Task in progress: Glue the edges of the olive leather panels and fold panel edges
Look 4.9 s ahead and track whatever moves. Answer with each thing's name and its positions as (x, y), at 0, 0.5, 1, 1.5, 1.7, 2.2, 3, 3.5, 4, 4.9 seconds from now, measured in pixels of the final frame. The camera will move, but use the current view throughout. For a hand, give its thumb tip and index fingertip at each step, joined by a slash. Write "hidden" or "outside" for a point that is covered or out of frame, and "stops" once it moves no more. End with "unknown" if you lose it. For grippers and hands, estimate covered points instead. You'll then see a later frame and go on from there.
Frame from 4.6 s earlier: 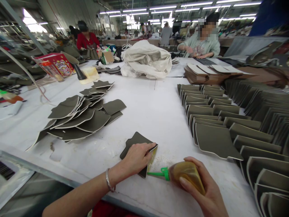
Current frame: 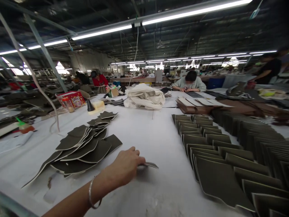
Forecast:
amber glue bottle with green nozzle: hidden hidden outside (213, 206) (209, 207) (187, 194) (181, 191) (177, 200) (180, 203) (183, 199)
olive leather panel: (144, 165) (141, 199) (141, 184) (139, 182) (138, 181) (136, 183) stops
left hand: (133, 163)/(141, 169) (163, 198)/(157, 172) (145, 214)/(158, 208) (145, 203)/(148, 185) (146, 196)/(149, 189) (148, 185)/(153, 188) (148, 185)/(155, 185) stops

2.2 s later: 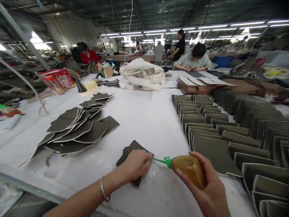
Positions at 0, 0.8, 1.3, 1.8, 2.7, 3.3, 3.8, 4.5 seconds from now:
amber glue bottle with green nozzle: (187, 169) (181, 166) (176, 174) (178, 175) (181, 172) (179, 177) (184, 167) (178, 179)
left hand: (146, 161)/(151, 163) (146, 160)/(153, 160) (146, 161)/(153, 158) (145, 161)/(153, 157) (146, 161)/(154, 158) (146, 161)/(154, 158) (147, 161)/(154, 159) (146, 160)/(154, 155)
right hand: (181, 167)/(190, 155) (174, 165)/(182, 154) (172, 169)/(178, 158) (172, 176)/(178, 164) (176, 173)/(183, 162) (177, 174)/(183, 162) (180, 170)/(187, 157) (173, 181)/(180, 168)

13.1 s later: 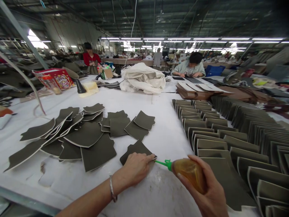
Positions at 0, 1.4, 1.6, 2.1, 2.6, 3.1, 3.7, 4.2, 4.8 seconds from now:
amber glue bottle with green nozzle: (187, 172) (184, 177) (185, 174) (178, 188) (178, 188) (177, 188) (183, 177) (182, 179) (185, 173)
right hand: (182, 172)/(188, 158) (180, 173)/(187, 163) (180, 174)/(187, 163) (176, 182)/(181, 170) (175, 186)/(180, 173) (175, 185)/(180, 172) (179, 178)/(186, 166) (180, 176)/(186, 164) (181, 174)/(189, 163)

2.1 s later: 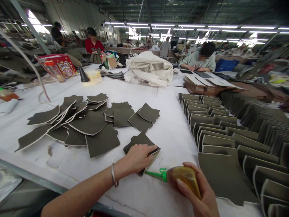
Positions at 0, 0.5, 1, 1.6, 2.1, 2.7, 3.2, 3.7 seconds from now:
amber glue bottle with green nozzle: (183, 180) (184, 180) (182, 180) (188, 170) (187, 172) (190, 166) (207, 184) (236, 196)
olive leather panel: (141, 151) (141, 151) (141, 150) (141, 150) (141, 150) (141, 150) (143, 153) (147, 152)
left hand: (150, 154)/(158, 148) (153, 154)/(157, 147) (153, 154)/(158, 146) (153, 153)/(159, 148) (153, 153)/(159, 148) (153, 153)/(160, 148) (149, 149)/(155, 144) (143, 140)/(139, 140)
right hand: (182, 175)/(187, 163) (181, 178)/(186, 166) (181, 177)/(185, 165) (185, 171)/(192, 160) (185, 169)/(192, 158) (187, 167)/(195, 157) (214, 180)/(203, 168) (248, 192)/(227, 177)

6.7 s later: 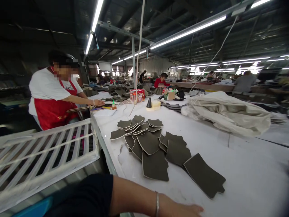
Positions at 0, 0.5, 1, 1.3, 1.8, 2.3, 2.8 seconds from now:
olive leather panel: hidden outside outside outside outside (195, 211) (194, 207)

